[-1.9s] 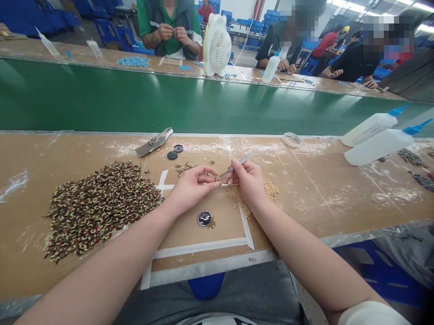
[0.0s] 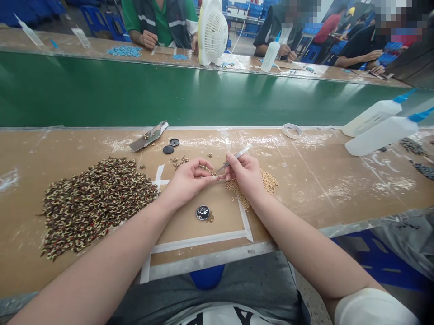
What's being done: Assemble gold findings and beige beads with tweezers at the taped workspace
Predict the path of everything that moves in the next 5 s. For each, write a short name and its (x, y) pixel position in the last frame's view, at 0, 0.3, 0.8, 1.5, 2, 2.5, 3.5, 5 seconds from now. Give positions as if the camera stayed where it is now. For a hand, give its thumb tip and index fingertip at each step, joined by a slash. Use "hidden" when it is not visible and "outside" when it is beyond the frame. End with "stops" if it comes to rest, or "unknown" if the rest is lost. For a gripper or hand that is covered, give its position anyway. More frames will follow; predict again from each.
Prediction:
metal tweezers: (232, 161) (232, 160) (242, 152) (234, 160) (240, 162) (243, 159) (232, 160) (211, 188)
left hand: (221, 177)/(211, 171) (220, 177)/(209, 171) (211, 177)/(209, 171) (206, 168)/(204, 165) (216, 169)/(215, 181) (215, 172)/(213, 180) (216, 170)/(213, 182) (146, 170)/(144, 171)
right hand: (227, 153)/(228, 168) (226, 153)/(228, 168) (236, 147)/(234, 160) (226, 163)/(237, 173) (229, 164)/(228, 170) (234, 159)/(230, 166) (231, 154)/(226, 163) (202, 197)/(209, 203)

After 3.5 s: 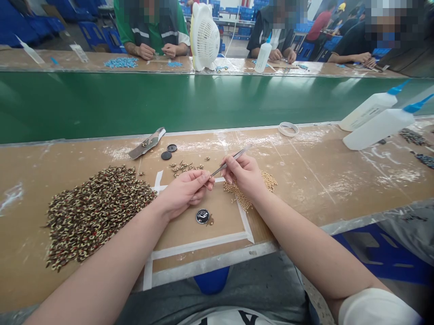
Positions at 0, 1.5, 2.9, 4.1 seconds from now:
metal tweezers: (229, 162) (209, 191) (232, 161) (227, 163)
left hand: (213, 173)/(211, 185) (145, 177)/(144, 178) (211, 177)/(210, 176) (211, 178)/(207, 180)
right hand: (226, 156)/(222, 166) (200, 201)/(209, 206) (226, 157)/(226, 168) (222, 157)/(223, 168)

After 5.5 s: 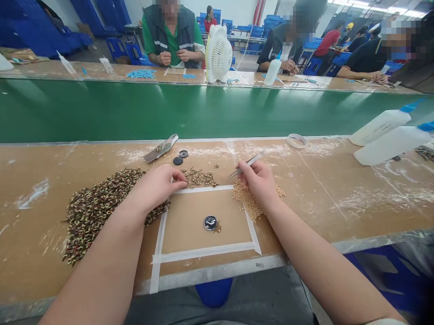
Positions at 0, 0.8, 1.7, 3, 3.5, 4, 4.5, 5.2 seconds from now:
metal tweezers: (245, 165) (234, 182) (246, 174) (246, 172) (245, 172) (246, 173) (225, 190) (219, 202)
small gold finding: (187, 182) (205, 173) (221, 185) (221, 185) (222, 186) (222, 187) hidden hidden
left hand: (189, 184)/(185, 186) (206, 173)/(204, 176) (224, 181)/(222, 190) (223, 181)/(225, 191) (225, 183)/(226, 191) (224, 180)/(228, 189) (150, 172)/(149, 173) (152, 180)/(154, 176)
right hand: (240, 161)/(238, 171) (227, 186)/(233, 193) (237, 175)/(234, 181) (237, 173)/(235, 177) (236, 172)/(235, 178) (236, 174)/(235, 183) (218, 194)/(223, 203) (212, 209)/(219, 216)

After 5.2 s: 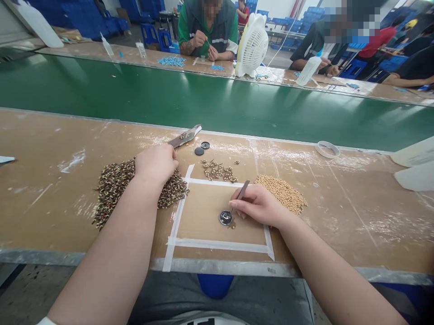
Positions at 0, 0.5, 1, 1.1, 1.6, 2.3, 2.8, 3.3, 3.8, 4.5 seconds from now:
metal tweezers: (239, 198) (253, 184) (270, 170) (270, 170) (268, 170) (260, 172) (259, 174) (260, 174) (261, 173) (256, 173)
small gold finding: hidden (207, 150) (243, 184) (243, 184) (240, 184) (240, 186) (239, 187) (239, 187) (239, 188) hidden
left hand: (173, 165)/(174, 161) (205, 155)/(205, 152) (246, 189)/(242, 186) (245, 188)/(242, 185) (244, 188)/(236, 185) (245, 191)/(235, 184) (244, 191)/(235, 183) (242, 191)/(230, 184) (243, 192)/(232, 183) (203, 166)/(201, 164)
right hand: (231, 204)/(236, 212) (245, 184)/(245, 193) (267, 164)/(262, 175) (265, 165)/(260, 176) (260, 164)/(260, 178) (253, 167)/(253, 180) (251, 168)/(254, 183) (250, 168)/(255, 184) (253, 168)/(254, 180) (245, 174)/(244, 176)

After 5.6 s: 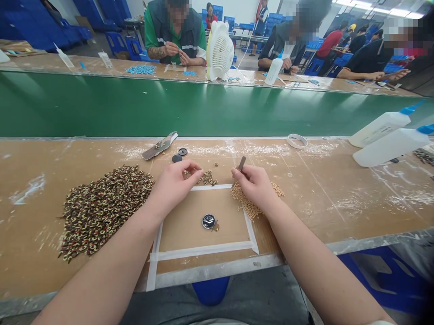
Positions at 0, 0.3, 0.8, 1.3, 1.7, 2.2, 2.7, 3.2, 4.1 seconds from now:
metal tweezers: (238, 172) (244, 171) (239, 173) (230, 181) (242, 174) (241, 174) (244, 171) (243, 174) (227, 187)
left hand: (205, 173)/(202, 174) (221, 181)/(222, 191) (222, 186)/(222, 190) (221, 184)/(221, 189) (219, 179)/(220, 190) (219, 179)/(219, 190) (220, 182)/(218, 190) (204, 169)/(204, 179) (177, 163)/(177, 172)
right hand: (233, 170)/(242, 184) (239, 167)/(235, 178) (233, 170)/(240, 184) (224, 182)/(235, 192) (235, 173)/(231, 180) (236, 173)/(230, 179) (239, 169)/(233, 176) (236, 171)/(231, 180) (221, 188)/(224, 199)

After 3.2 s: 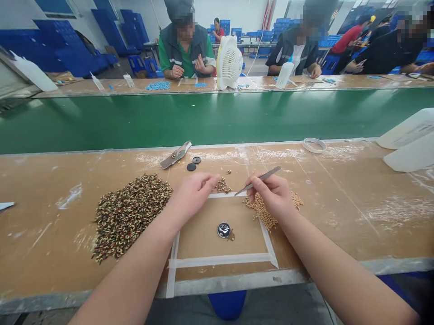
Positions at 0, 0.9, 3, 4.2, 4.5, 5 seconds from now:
metal tweezers: (258, 181) (242, 194) (267, 183) (273, 183) (259, 172) (258, 186)
left hand: (218, 177)/(219, 186) (192, 171)/(192, 179) (208, 182)/(213, 174) (167, 180)/(166, 172) (168, 187)/(163, 187) (166, 187)/(164, 186)
right hand: (251, 179)/(246, 187) (236, 195)/(239, 207) (260, 183)/(251, 185) (275, 180)/(260, 189) (256, 172)/(247, 180) (254, 185)/(249, 199)

